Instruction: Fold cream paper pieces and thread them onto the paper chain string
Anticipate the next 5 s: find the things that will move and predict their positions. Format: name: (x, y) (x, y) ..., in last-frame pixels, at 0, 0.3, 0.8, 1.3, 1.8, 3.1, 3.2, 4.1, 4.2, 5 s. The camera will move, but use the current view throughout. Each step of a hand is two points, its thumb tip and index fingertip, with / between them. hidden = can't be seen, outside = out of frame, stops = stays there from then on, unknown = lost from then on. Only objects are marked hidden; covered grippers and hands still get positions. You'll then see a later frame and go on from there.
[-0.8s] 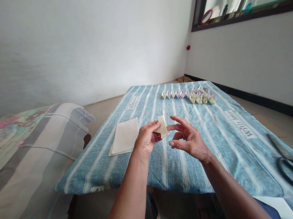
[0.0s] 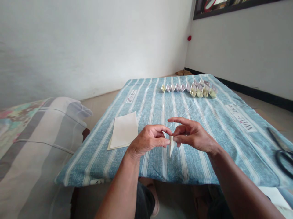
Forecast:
left hand: (171, 141)/(173, 136) (171, 145)/(171, 142) (173, 142)/(173, 144) (171, 137)/(170, 138) (172, 136)/(170, 138) (169, 135)/(169, 141) (170, 134)/(169, 141) (171, 134)/(169, 137) (171, 134)/(169, 137) (169, 135)/(167, 140)
right hand: (174, 141)/(168, 122) (174, 142)/(167, 124) (175, 139)/(169, 125) (173, 142)/(175, 138) (172, 137)/(173, 138) (173, 133)/(172, 136) (173, 133)/(172, 136) (173, 133)/(173, 137) (173, 134)/(173, 138) (172, 136)/(171, 140)

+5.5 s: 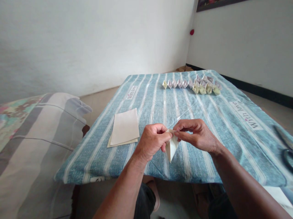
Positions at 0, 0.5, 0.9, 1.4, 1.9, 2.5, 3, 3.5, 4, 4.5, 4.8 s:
right hand: (174, 134)/(175, 139) (173, 134)/(175, 138) (173, 135)/(174, 138) (174, 137)/(174, 141) (175, 138)/(174, 142) (173, 138)/(173, 142) (172, 135)/(176, 139) (170, 141)/(172, 143) (172, 138)/(175, 141) stops

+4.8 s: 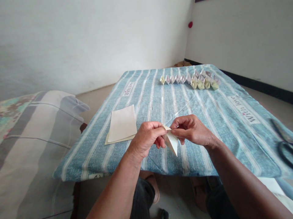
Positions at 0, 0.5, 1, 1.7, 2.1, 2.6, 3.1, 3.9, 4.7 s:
left hand: (168, 132)/(166, 136) (169, 131)/(166, 136) (168, 130)/(167, 135) (168, 133)/(169, 136) (170, 136)/(170, 138) (176, 141)/(172, 137) (171, 130)/(169, 137) stops

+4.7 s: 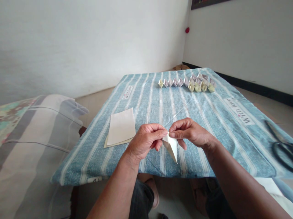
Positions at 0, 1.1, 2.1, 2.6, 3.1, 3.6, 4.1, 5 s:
folded cream paper piece: (171, 146) (173, 132) (164, 133) (167, 133) stops
left hand: (169, 132)/(166, 137) (167, 124)/(166, 126) (164, 124)/(167, 127) (172, 132)/(172, 132) (172, 130)/(173, 134) (173, 131)/(169, 136) (172, 128)/(167, 136) (170, 127)/(169, 134)
right hand: (168, 136)/(170, 138) (173, 135)/(175, 140) (168, 131)/(169, 137) (171, 127)/(170, 131) (170, 126)/(170, 130) (170, 126)/(170, 130) (170, 127)/(171, 131) (169, 126)/(172, 126)

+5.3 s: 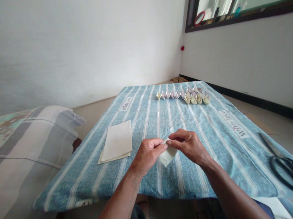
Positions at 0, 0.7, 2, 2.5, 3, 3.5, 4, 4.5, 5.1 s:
folded cream paper piece: (168, 153) (169, 151) (171, 146) stops
left hand: (168, 144)/(161, 155) (170, 146)/(165, 153) (164, 146)/(163, 150) (164, 146)/(162, 149) (163, 145)/(159, 144) (165, 147)/(162, 140) (167, 144)/(164, 151) (166, 142)/(164, 150) (168, 142)/(165, 152)
right hand: (167, 142)/(169, 142) (168, 140)/(171, 143) (172, 141)/(174, 146) (173, 141)/(174, 147) (173, 139)/(176, 143) (175, 137)/(178, 139) (175, 135)/(178, 138) stops

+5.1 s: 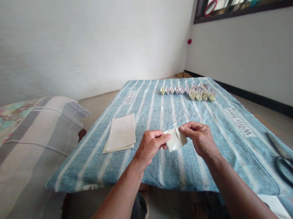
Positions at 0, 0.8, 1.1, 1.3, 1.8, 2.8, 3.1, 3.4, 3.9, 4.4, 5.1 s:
folded cream paper piece: (175, 139) (178, 136) (179, 136) (179, 136) (176, 141) (167, 140) (168, 137) (169, 136) (169, 135) (169, 135) (169, 141)
left hand: (172, 135)/(168, 145) (179, 142)/(177, 150) (180, 144)/(176, 152) (180, 143)/(176, 153) (173, 136)/(172, 138) (167, 132)/(163, 139) (166, 131)/(164, 136) (166, 130)/(164, 135) (168, 129)/(165, 133) (165, 130)/(164, 134) (167, 135)/(165, 140)
right hand: (180, 128)/(182, 131) (181, 125)/(184, 129) (182, 125)/(185, 129) (183, 125)/(186, 129) (179, 128)/(182, 133) (170, 141)/(174, 144) (171, 134)/(176, 140) (174, 129)/(178, 140) (176, 126)/(176, 137) (170, 134)/(173, 142) (171, 141)/(178, 148)

